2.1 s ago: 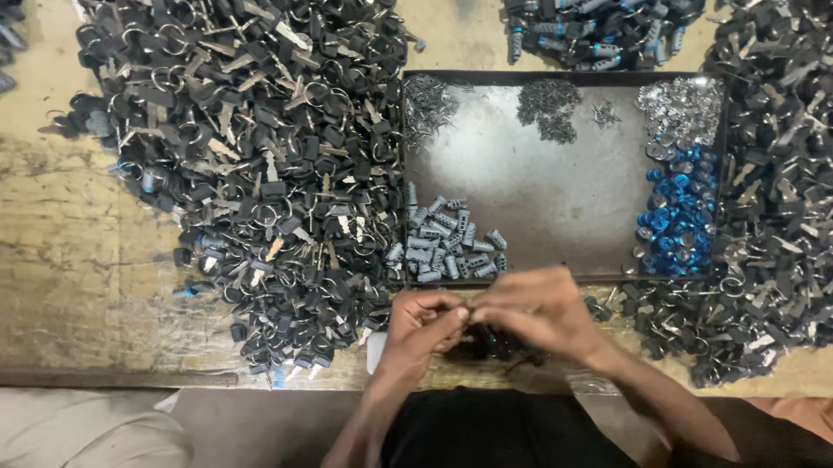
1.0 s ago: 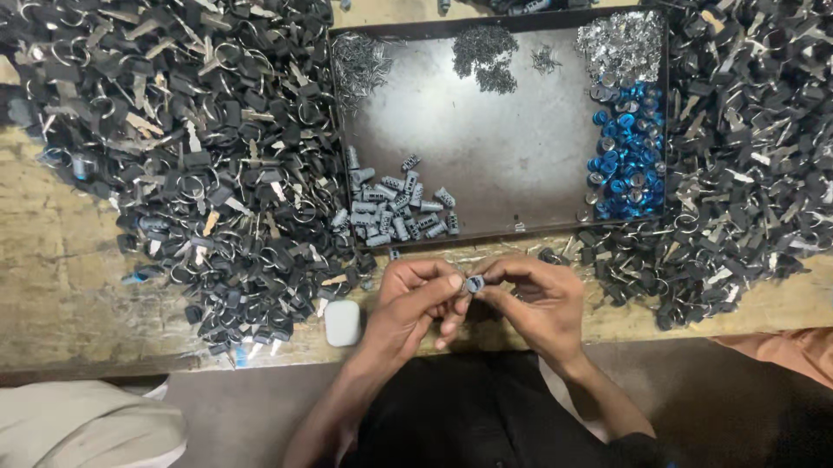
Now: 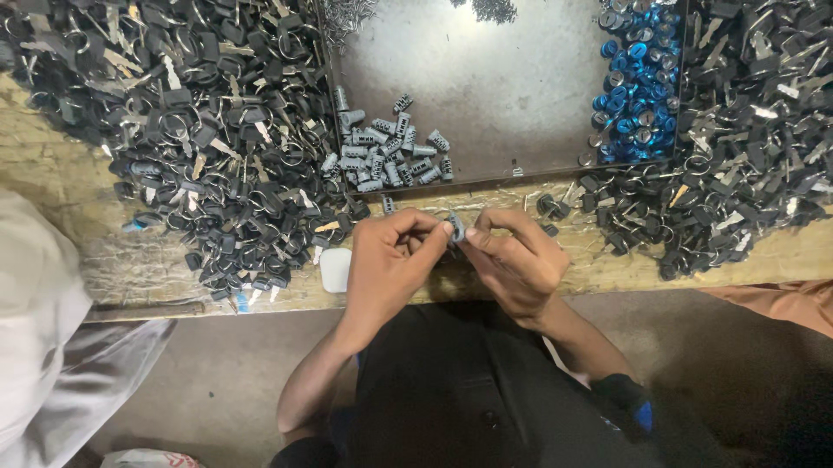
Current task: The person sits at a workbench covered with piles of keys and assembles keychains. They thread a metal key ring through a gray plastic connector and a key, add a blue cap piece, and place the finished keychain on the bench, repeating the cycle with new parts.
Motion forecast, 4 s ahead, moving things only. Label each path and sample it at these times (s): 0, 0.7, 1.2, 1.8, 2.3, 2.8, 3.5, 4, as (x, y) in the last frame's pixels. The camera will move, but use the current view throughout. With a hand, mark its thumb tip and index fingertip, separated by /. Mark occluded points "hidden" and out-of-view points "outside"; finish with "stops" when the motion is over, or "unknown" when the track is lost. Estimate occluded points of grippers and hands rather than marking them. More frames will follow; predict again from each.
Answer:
gray slotted plastic cylinder: (454, 230) (460, 233) (448, 229) (437, 233) (437, 225) (433, 236) (459, 294) hidden
blue metal cap: hidden hidden hidden hidden (543, 120) (513, 186) (466, 290) hidden
left hand: (446, 228)/(444, 237) (449, 241)/(442, 251) (456, 243)/(443, 232) (432, 226)/(432, 222) (435, 221)/(437, 219) (430, 231)/(430, 228) (458, 302)/(454, 297) (449, 328)/(455, 318)
right hand: (460, 237)/(472, 231) (470, 245)/(478, 239) (457, 250)/(460, 241) (625, 19)/(632, 2) (554, 144)/(549, 111) (552, 133)/(533, 108) (474, 289)/(475, 278) (430, 325)/(441, 313)

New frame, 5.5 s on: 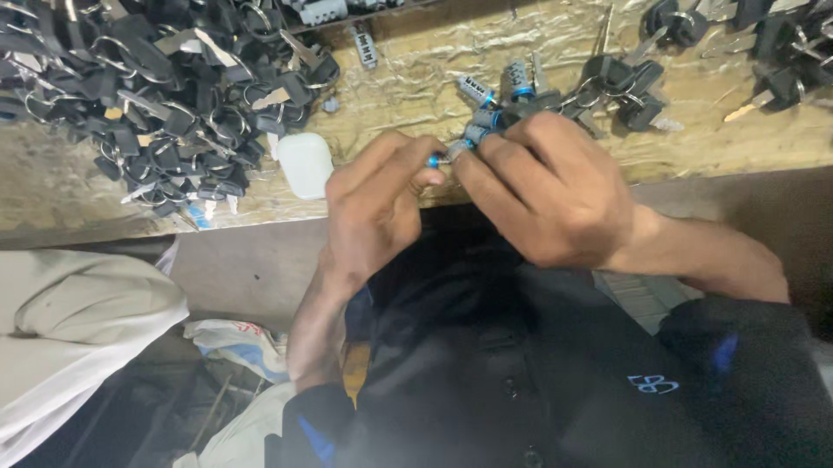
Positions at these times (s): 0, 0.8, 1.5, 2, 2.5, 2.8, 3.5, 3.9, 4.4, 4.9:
blue metal cap: (433, 161) (437, 143) (440, 125) stops
black-headed keys on a ring: (463, 153) (466, 128) stops
left hand: (414, 169)/(428, 138) (456, 139)/(455, 111) (419, 148)/(421, 127) (389, 124)/(415, 134) (389, 146)/(396, 135) (369, 143)/(398, 135) (397, 145)/(416, 137) (421, 133)/(429, 112) (491, 162)/(502, 159) (458, 143)/(451, 135)
right hand: (498, 184)/(470, 154) outside outside unknown

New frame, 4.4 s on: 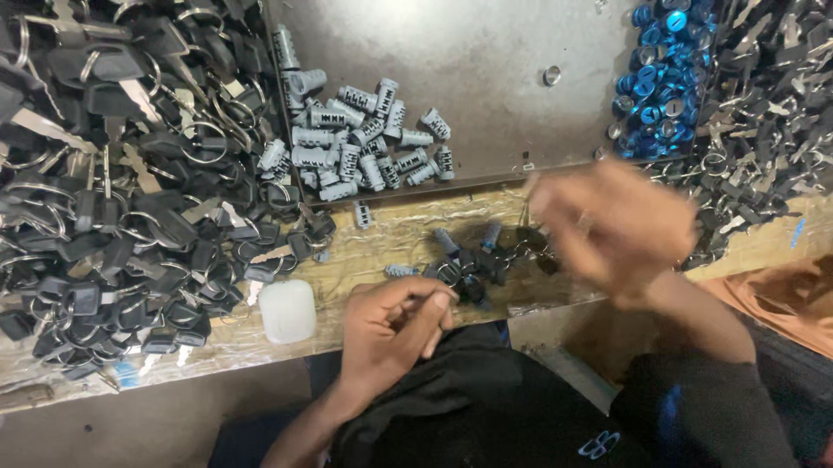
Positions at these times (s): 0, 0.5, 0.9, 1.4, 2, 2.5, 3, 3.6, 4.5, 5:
small silver metal piece: hidden hidden hidden hidden hidden (475, 297) (470, 288) (444, 303) hidden hidden
left hand: (443, 300)/(451, 297) (417, 285)/(410, 278) (406, 282)/(407, 278) (408, 285)/(404, 281) (406, 277)/(403, 278) (464, 298)/(466, 294) (461, 289)/(456, 286) (440, 303)/(438, 302) (394, 284)/(391, 278) (380, 274)/(379, 268)
right hand: (527, 192)/(518, 184) (515, 1)/outside outside (568, 12)/outside (541, 16)/(537, 11) (507, 296)/(495, 299) (489, 274)/(477, 275) (505, 270)/(498, 256) (598, 3)/outside (581, 74)/(586, 70)

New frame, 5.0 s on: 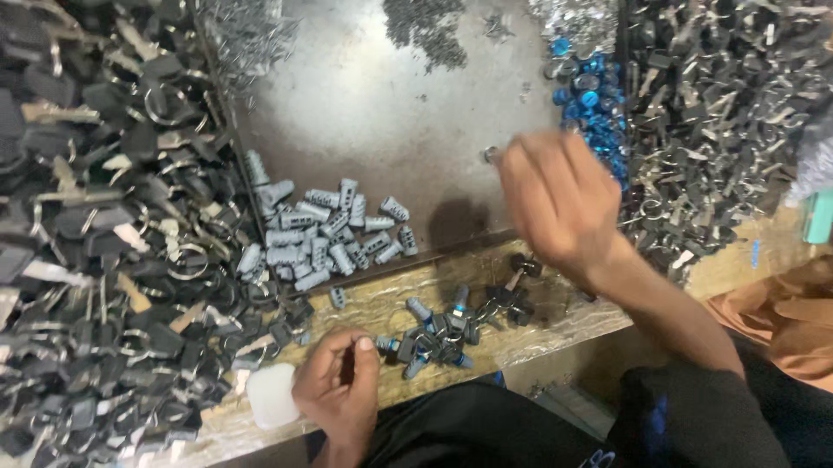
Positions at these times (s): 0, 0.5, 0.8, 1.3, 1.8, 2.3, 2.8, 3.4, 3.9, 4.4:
gray slotted plastic cylinder: (276, 192) (276, 192) (276, 192) (276, 192) (276, 192) (400, 288) (469, 366) (459, 370) (451, 369) (429, 379)
small silver metal piece: hidden (435, 348) (441, 354) (432, 335) (418, 342) (408, 345) hidden hidden hidden hidden
left hand: (364, 340)/(363, 334) (426, 348)/(437, 343) (432, 359)/(440, 355) (432, 343)/(437, 334) (418, 341)/(417, 337) (407, 345)/(417, 347) (443, 362)/(454, 369) (445, 366)/(434, 374) (437, 370)/(426, 375) (431, 381)/(419, 365)
right hand: (511, 153)/(514, 150) (443, 357)/(461, 357) (452, 362)/(468, 366) (452, 340)/(443, 332) (336, 190)/(319, 167) (423, 277)/(412, 258) (471, 365)/(478, 342) (458, 366)/(471, 350) (454, 371)/(466, 355) (412, 388)/(439, 380)

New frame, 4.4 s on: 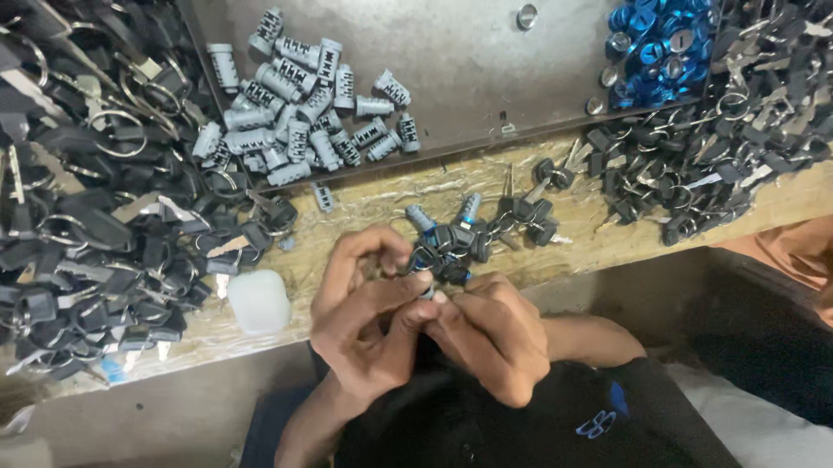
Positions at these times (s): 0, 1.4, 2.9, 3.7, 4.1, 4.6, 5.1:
gray slotted plastic cylinder: (427, 291) (460, 324) (399, 270) (390, 248) hidden hidden hidden
blue metal cap: (526, 17) (462, 314) (409, 266) (399, 244) (410, 259) (417, 229) (396, 211)
black-headed keys on a ring: (509, 217) (509, 217) (487, 228) (428, 265) (432, 274) (443, 236) (414, 229)
left hand: (431, 295)/(418, 276) (439, 325)/(445, 320) (407, 268)/(401, 252) (403, 252)/(404, 228) (394, 257)/(405, 230) (411, 247)/(414, 227) (394, 223)/(391, 206)
right hand: (410, 300)/(438, 293) (470, 309)/(474, 299) (480, 250)/(448, 242) (451, 253)/(436, 239) (447, 261)/(422, 232) (456, 218)/(437, 184) outside

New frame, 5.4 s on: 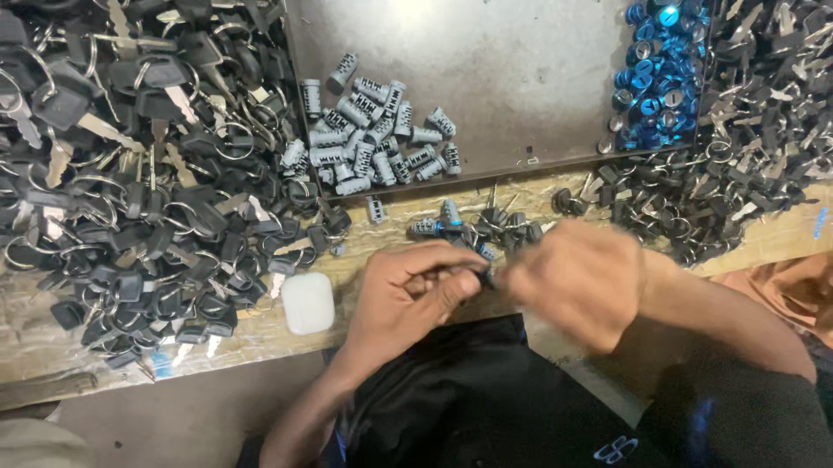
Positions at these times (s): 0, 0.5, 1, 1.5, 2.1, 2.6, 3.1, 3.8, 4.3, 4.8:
small silver metal piece: hidden hidden hidden (489, 261) (519, 273) (504, 259) (419, 252) (419, 256) (469, 289) (456, 278)
left hand: (467, 280)/(473, 269) (417, 257)/(411, 248) (407, 263)/(406, 254) (478, 268)/(484, 267) (508, 276)/(510, 271) (502, 267)/(495, 264) (415, 254)/(413, 250) (420, 260)/(420, 255) (460, 289)/(469, 288) (456, 283)/(461, 277)
right hand: (526, 277)/(516, 260) (528, 29)/(529, 16) (524, 12)/(532, 17) (565, 248)/(550, 248) (544, 263)/(527, 276) (510, 258)/(506, 251) (432, 38)/(407, 22) (440, 101)/(444, 96) (476, 295)/(487, 291) (481, 292)/(463, 271)

